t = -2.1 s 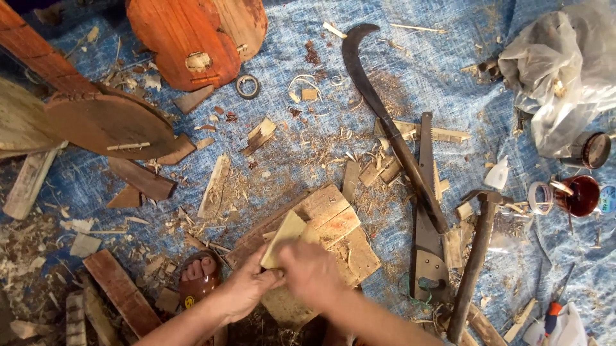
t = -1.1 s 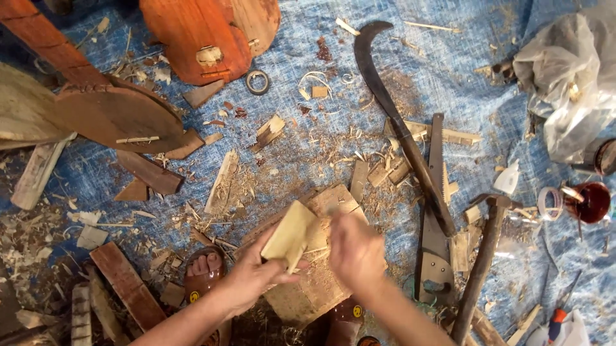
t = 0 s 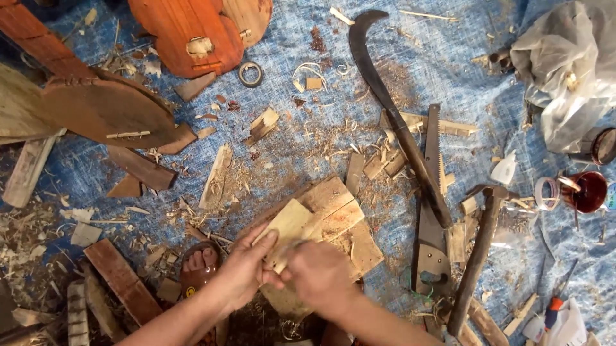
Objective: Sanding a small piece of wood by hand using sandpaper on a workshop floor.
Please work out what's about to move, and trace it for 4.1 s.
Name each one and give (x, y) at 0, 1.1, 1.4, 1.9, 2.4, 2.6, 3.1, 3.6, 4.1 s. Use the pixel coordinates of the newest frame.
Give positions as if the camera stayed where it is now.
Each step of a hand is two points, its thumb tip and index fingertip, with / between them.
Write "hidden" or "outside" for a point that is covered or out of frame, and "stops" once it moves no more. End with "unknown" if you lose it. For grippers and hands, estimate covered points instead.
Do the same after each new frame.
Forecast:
small pale wood piece: (287, 231) (290, 260) (288, 270) stops
small pale wood piece: (305, 232) (305, 232) (300, 236) (293, 247) (307, 231) (303, 229) (294, 224) (281, 219) (284, 230)
folded gray sandpaper: (289, 253) (345, 201) (345, 201) hidden hidden hidden (285, 253) (321, 204) hidden
left hand: (274, 234)/(285, 224) (281, 256)/(277, 227) (289, 251)/(280, 233) (287, 261)/(293, 234) (283, 262)/(286, 228) (280, 263)/(291, 244) (278, 248)/(285, 221) (265, 245)/(270, 217) (269, 239)/(282, 222)
right hand: (295, 251)/(298, 253) (349, 207)/(348, 201) (346, 206)/(345, 203) (308, 220)/(305, 219) (296, 247)/(301, 243) (289, 237)/(290, 233) (292, 258)/(297, 253) (327, 223)/(319, 210) (314, 226)/(308, 230)

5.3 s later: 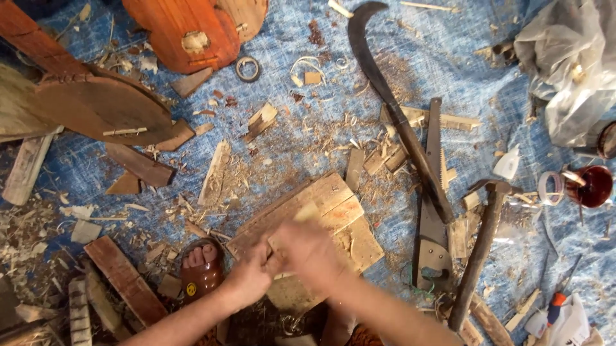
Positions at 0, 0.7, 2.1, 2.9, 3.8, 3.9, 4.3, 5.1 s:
small pale wood piece: (297, 221) (294, 219) (281, 216) (280, 215) (293, 228) (293, 227) (298, 233) (290, 224)
folded gray sandpaper: hidden (288, 223) (299, 199) (284, 243) (283, 247) (283, 247) (337, 198) (284, 237)
left hand: (283, 260)/(284, 240) (274, 236)/(284, 226) (269, 232)/(273, 220) (268, 235)/(275, 224) (277, 252)/(280, 232) (273, 250)/(278, 231) (274, 243)/(285, 226) (284, 263)/(286, 228)
right hand: (285, 227)/(290, 226) (292, 234)/(292, 230) (302, 210)/(301, 208) (284, 241)/(282, 240) (294, 234)/(295, 235) (287, 250)/(287, 246) (332, 196)/(327, 191) (290, 246)/(289, 241)

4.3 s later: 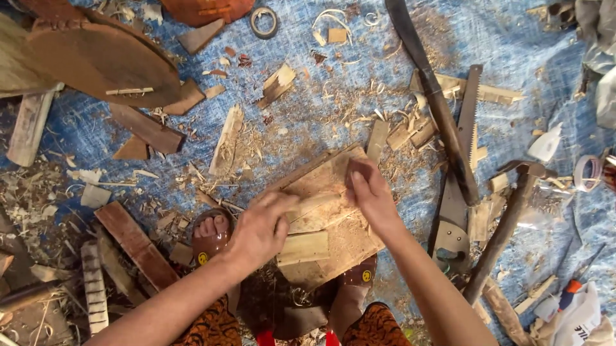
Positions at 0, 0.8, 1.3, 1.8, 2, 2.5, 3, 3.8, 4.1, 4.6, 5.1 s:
small pale wood piece: (310, 208) (302, 197) (301, 219) (291, 225) (288, 212) (286, 223) (287, 228) (297, 210) (298, 243) (309, 242) (303, 232)
folded gray sandpaper: (354, 173) (296, 212) (315, 199) (320, 196) (318, 200) (319, 202) (303, 210) (302, 224) hidden hidden hidden
left hand: (284, 217)/(297, 199) (295, 238)/(298, 201) (296, 233)/(305, 203) (274, 203)/(300, 216) (273, 202)/(298, 210) (278, 208)/(295, 216) (282, 214)/(295, 211) (292, 242)/(305, 202) (298, 261)/(313, 226) (301, 267)/(320, 220) (293, 268)/(298, 249)
right hand: (349, 171)/(343, 165) (302, 222)/(301, 217) (313, 213)/(308, 203) (322, 211)/(306, 194) (329, 206)/(311, 199) (309, 222)/(304, 201) (311, 214)/(296, 201) (308, 238)/(300, 224) (296, 206)/(295, 199) (299, 199)/(295, 197) (280, 240)/(278, 213)

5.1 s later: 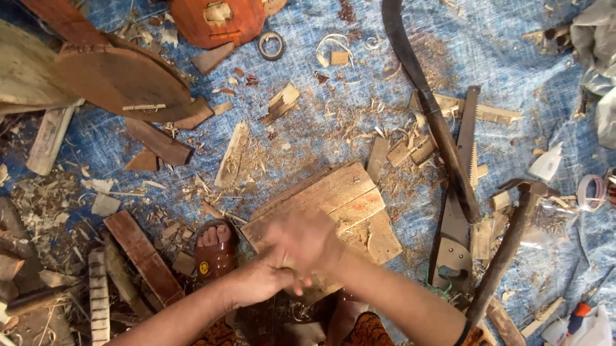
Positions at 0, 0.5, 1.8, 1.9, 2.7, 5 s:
small pale wood piece: (306, 245) (300, 234) (303, 252) (305, 248) (316, 220) hidden
left hand: (296, 280)/(301, 261) (297, 270)/(311, 235) (300, 270)/(309, 253) (303, 273)/(317, 251) (288, 230)/(312, 241) unknown
right hand: (283, 250)/(283, 224) (366, 159)/(357, 138) (296, 222)/(288, 209) (279, 233)/(278, 225) (268, 237)/(265, 239) (262, 226)/(254, 218)

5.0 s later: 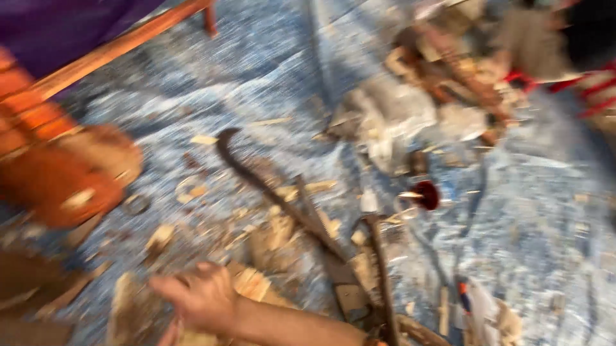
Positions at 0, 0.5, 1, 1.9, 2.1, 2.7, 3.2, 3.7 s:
small pale wood piece: hidden (212, 325) (226, 323) (232, 325) (232, 323) (234, 317) (228, 307) (232, 304)
right hand: (168, 294)/(156, 285) (213, 281)/(195, 270) (197, 252)/(184, 249) (218, 269)/(196, 245) (204, 282)/(195, 286) (202, 255)/(190, 259) (235, 236)/(215, 231) (231, 242)/(217, 232)

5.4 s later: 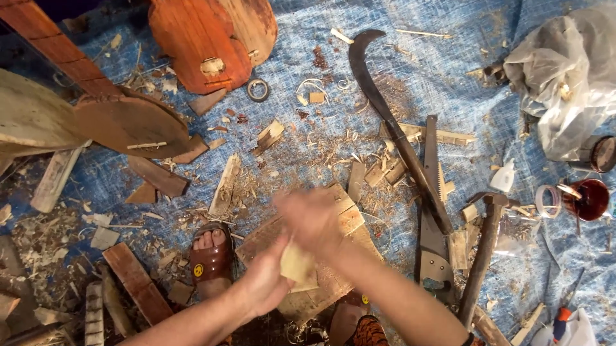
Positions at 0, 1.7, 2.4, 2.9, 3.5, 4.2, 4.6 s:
left hand: (289, 239)/(308, 250) (289, 237)/(281, 241) (280, 244)/(296, 239) (283, 237)/(305, 245) (285, 236)/(310, 229) (292, 247)/(313, 248) (285, 236)/(305, 239)
right hand: (281, 208)/(269, 209) (299, 216)/(290, 222) (311, 199)/(294, 200) (263, 234)/(262, 239) (308, 206)/(300, 195) (337, 173)/(315, 165) (295, 227)/(291, 204)

